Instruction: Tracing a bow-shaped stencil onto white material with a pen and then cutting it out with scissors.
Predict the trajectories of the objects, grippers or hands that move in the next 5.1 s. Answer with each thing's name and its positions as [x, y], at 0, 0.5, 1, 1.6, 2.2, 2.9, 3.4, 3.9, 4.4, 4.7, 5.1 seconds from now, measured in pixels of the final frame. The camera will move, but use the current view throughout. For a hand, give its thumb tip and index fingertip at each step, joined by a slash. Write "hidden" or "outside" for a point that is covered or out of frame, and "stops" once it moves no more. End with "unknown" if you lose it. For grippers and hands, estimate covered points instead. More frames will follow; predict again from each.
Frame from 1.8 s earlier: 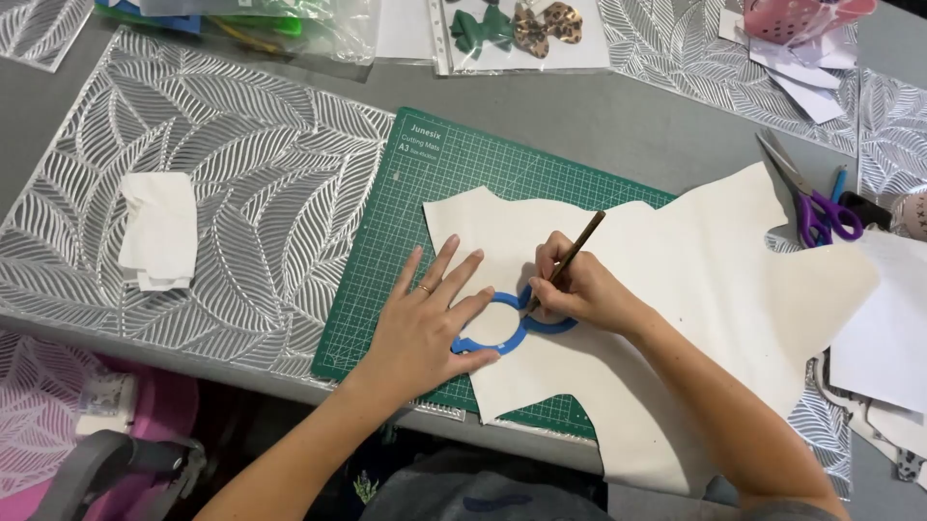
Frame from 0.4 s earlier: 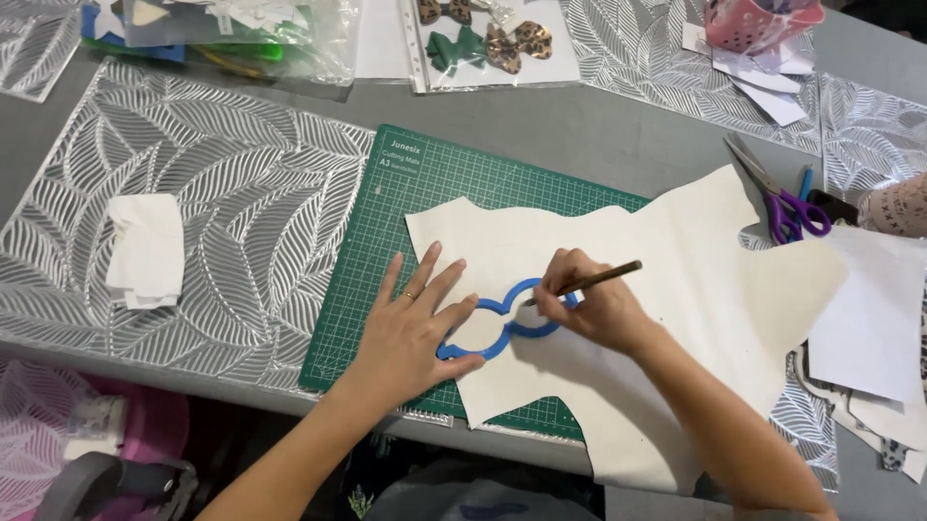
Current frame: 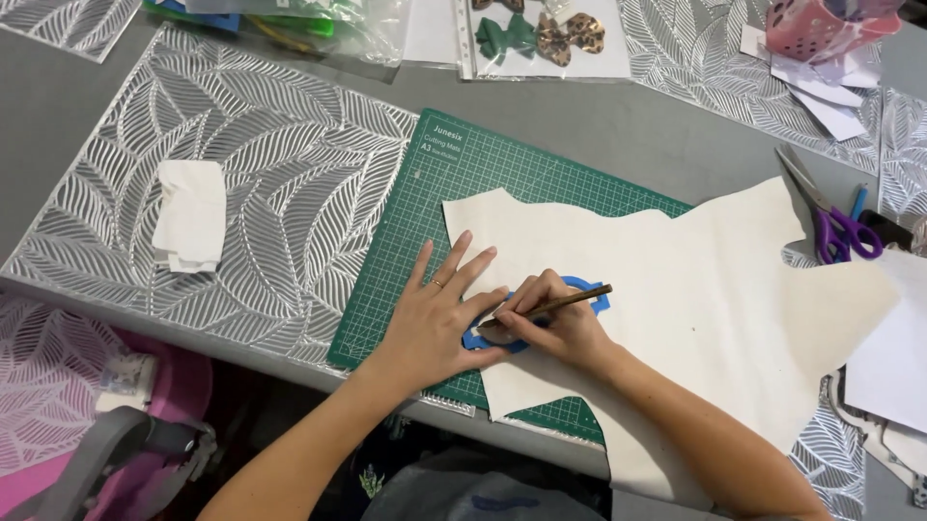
blue bow-shaped stencil: [536, 317] [536, 316] [535, 316] [536, 315] [541, 314] [549, 322] [555, 351] [551, 341] [553, 355] stops
dark brown pencil: [547, 307] [544, 303] [593, 323] [609, 285] [655, 287] [626, 315] [637, 347] [631, 343] [634, 353] stops
left hand: [509, 357]/[505, 293] [510, 356]/[504, 294] [515, 359]/[505, 294] [515, 357]/[504, 294] [518, 358]/[507, 295] [526, 361]/[519, 301] [515, 405]/[501, 315] [521, 379]/[504, 316] [518, 397]/[506, 340] [525, 398]/[511, 335] [527, 396]/[522, 335]
right hand: [501, 322]/[520, 312] [503, 317]/[519, 307] [543, 308]/[562, 310] [560, 286]/[582, 290] [602, 277]/[625, 282] [577, 346]/[582, 275] [586, 378]/[591, 311] [582, 370]/[592, 300] [584, 386]/[593, 315] [583, 386]/[590, 315] [580, 385]/[599, 312]

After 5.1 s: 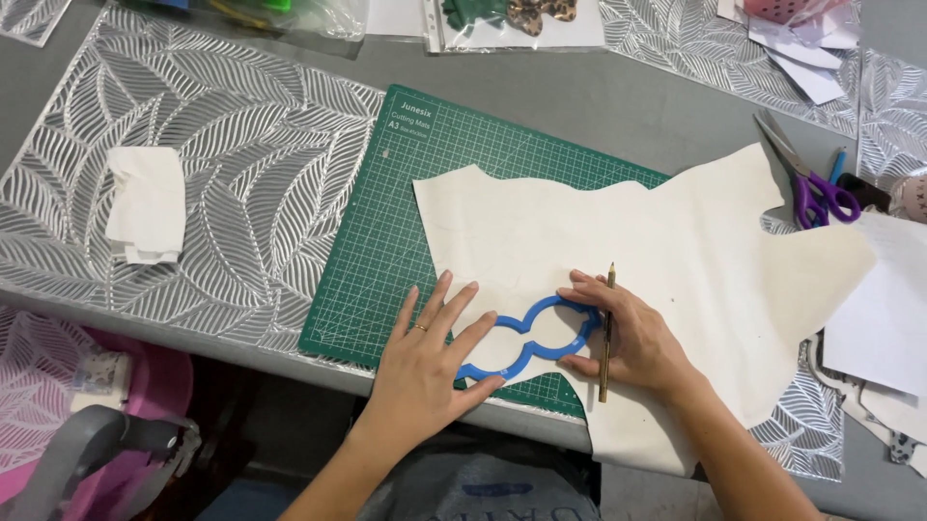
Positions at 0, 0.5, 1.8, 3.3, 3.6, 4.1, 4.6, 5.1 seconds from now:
dark brown pencil: [607, 333] [611, 332] [544, 363] [563, 288] [568, 285] [605, 286] [621, 277] [585, 330]
right hand: [559, 365]/[574, 291] [563, 365]/[572, 294] [481, 360]/[498, 355] [524, 323]/[538, 315] [529, 324]/[544, 315] [574, 325]/[584, 319] [591, 307]/[602, 301] [519, 339]/[541, 330]

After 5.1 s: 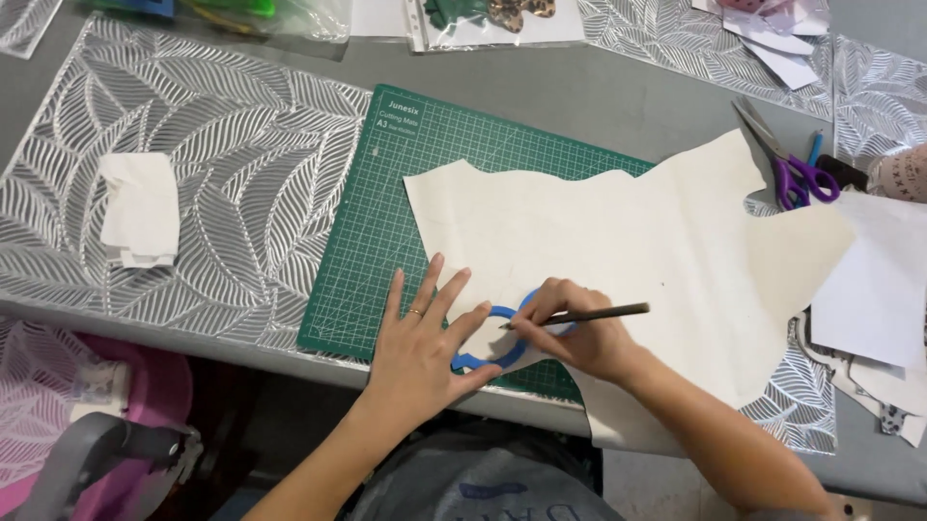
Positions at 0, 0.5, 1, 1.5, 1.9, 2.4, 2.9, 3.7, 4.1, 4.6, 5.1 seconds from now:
blue bow-shaped stencil: [521, 327] [520, 329] [520, 328] [521, 328] [522, 330] [521, 329] [524, 329] [548, 314] [867, 309] [814, 347] [719, 285]
dark brown pencil: [578, 317] [527, 328] [551, 335] [590, 326] [593, 299] [616, 293] [647, 305] [609, 316] [837, 385] [799, 413] [769, 332]
large white material sheet: [637, 274] [637, 274] [637, 274] [637, 274] [637, 274] [637, 274] [637, 274] [637, 274] [637, 274] [641, 278] [581, 278]
left hand: [505, 371]/[487, 309] [499, 371]/[486, 310] [502, 373]/[487, 310] [505, 372]/[488, 310] [506, 373]/[488, 311] [505, 374]/[488, 312] [502, 372]/[490, 313] [390, 244]/[372, 204] [405, 188]/[382, 173] [472, 275]/[448, 221] [402, 257]/[391, 222]
right hand: [514, 330]/[534, 319] [475, 348]/[492, 337] [499, 327]/[515, 324] [533, 319]/[552, 320] [540, 304]/[559, 306] [560, 289]/[583, 289] [593, 295]/[610, 299] [554, 341]/[568, 281] [871, 361]/[816, 300] [820, 399]/[788, 338] [711, 333]/[737, 266]

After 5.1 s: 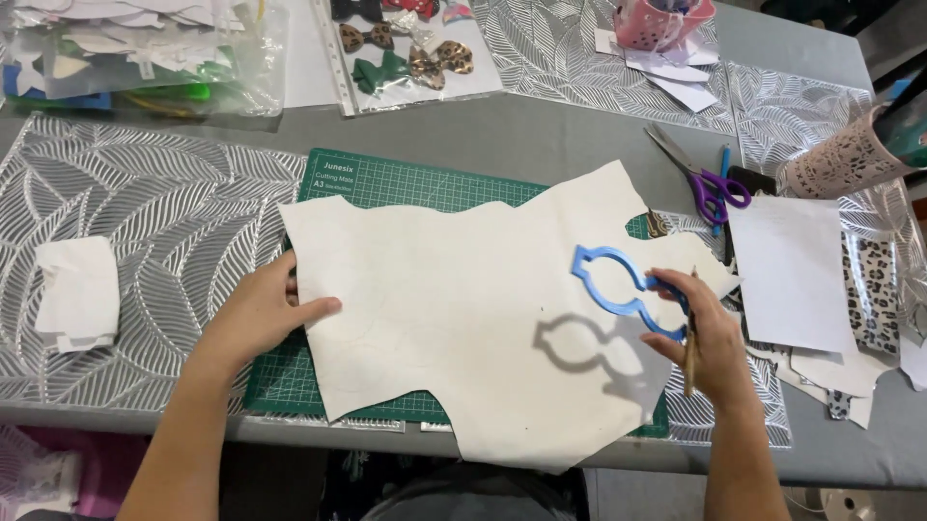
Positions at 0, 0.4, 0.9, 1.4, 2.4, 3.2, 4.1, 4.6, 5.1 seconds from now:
blue bow-shaped stencil: [642, 295] [495, 236] [488, 228] [487, 218] [487, 226] [485, 226] stops
dark brown pencil: [691, 333] [549, 236] [561, 223] [559, 220] [559, 222] [557, 223] [484, 204] [483, 217] [478, 215]
left hand: [338, 305]/[329, 273] [390, 270]/[357, 197] [455, 266]/[438, 207] [460, 263]/[438, 208] [457, 261]/[440, 215] [461, 256]/[448, 211] [456, 260]/[450, 212] stops
right hand: [641, 341]/[655, 275] [510, 267]/[507, 204] [514, 248]/[520, 194] [516, 239]/[522, 190] [516, 247]/[520, 197] [513, 247]/[516, 197] [445, 227]/[459, 219] [442, 226]/[459, 221] [438, 231]/[454, 225]

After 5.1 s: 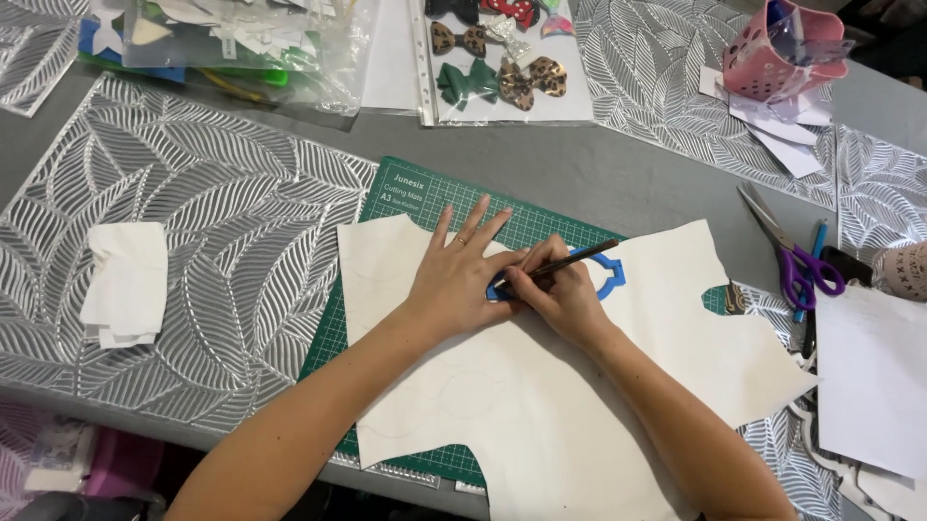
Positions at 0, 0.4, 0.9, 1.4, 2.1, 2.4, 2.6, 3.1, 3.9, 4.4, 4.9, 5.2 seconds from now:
dark brown pencil: [558, 265] [562, 257] [587, 236] [600, 231] [617, 238] [642, 223] [650, 220] [651, 235] [560, 267] [566, 253] [601, 282] [618, 263]
right hand: [510, 273]/[528, 270] [516, 265]/[534, 266] [546, 267]/[562, 262] [557, 254]/[571, 251] [576, 266]/[591, 262] [604, 258]/[616, 254] [607, 252]/[619, 248] [614, 254]/[629, 248] [508, 276]/[527, 268] [519, 260]/[537, 259] [559, 269]/[575, 273] [573, 256]/[587, 262]

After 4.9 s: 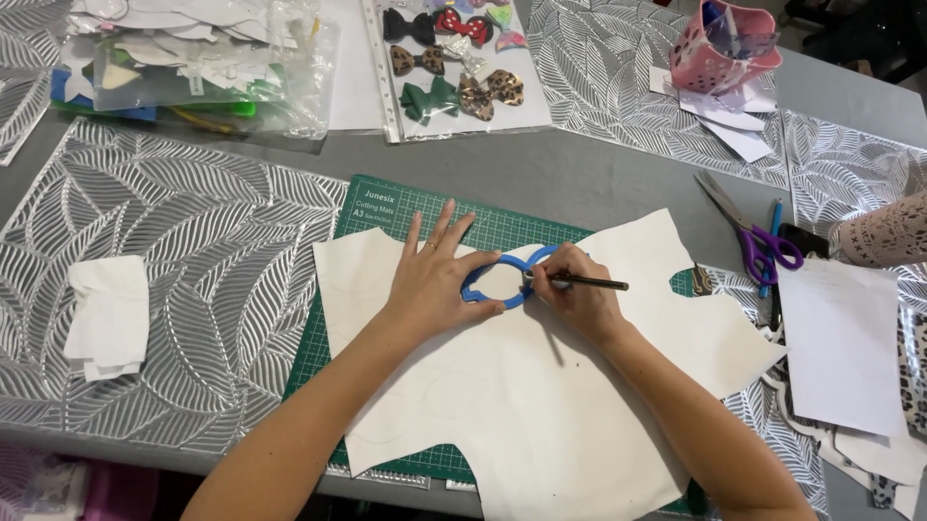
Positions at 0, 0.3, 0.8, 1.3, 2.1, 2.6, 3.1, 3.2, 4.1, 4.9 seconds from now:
blue bow-shaped stencil: [529, 278] [530, 277] [530, 276] [531, 276] [531, 277] [558, 297] [544, 309] [541, 307] [548, 320] [548, 320]
dark brown pencil: [577, 279] [590, 260] [599, 239] [632, 255] [593, 287] [627, 306] [610, 318] [607, 316] [618, 320] [617, 320]
left hand: [509, 310]/[496, 257] [511, 310]/[495, 257] [512, 308]/[498, 257] [510, 308]/[497, 256] [514, 316]/[502, 258] [490, 366]/[470, 249] [503, 353]/[483, 279] [502, 349]/[483, 280] [515, 362]/[503, 304] [525, 359]/[515, 301]
right hand: [535, 271]/[551, 273] [546, 257]/[560, 262] [552, 242]/[567, 246] [591, 249]/[606, 252] [557, 308]/[565, 241] [583, 324]/[600, 259] [563, 337]/[587, 269] [561, 335]/[584, 268] [570, 349]/[588, 269] [572, 348]/[582, 275]

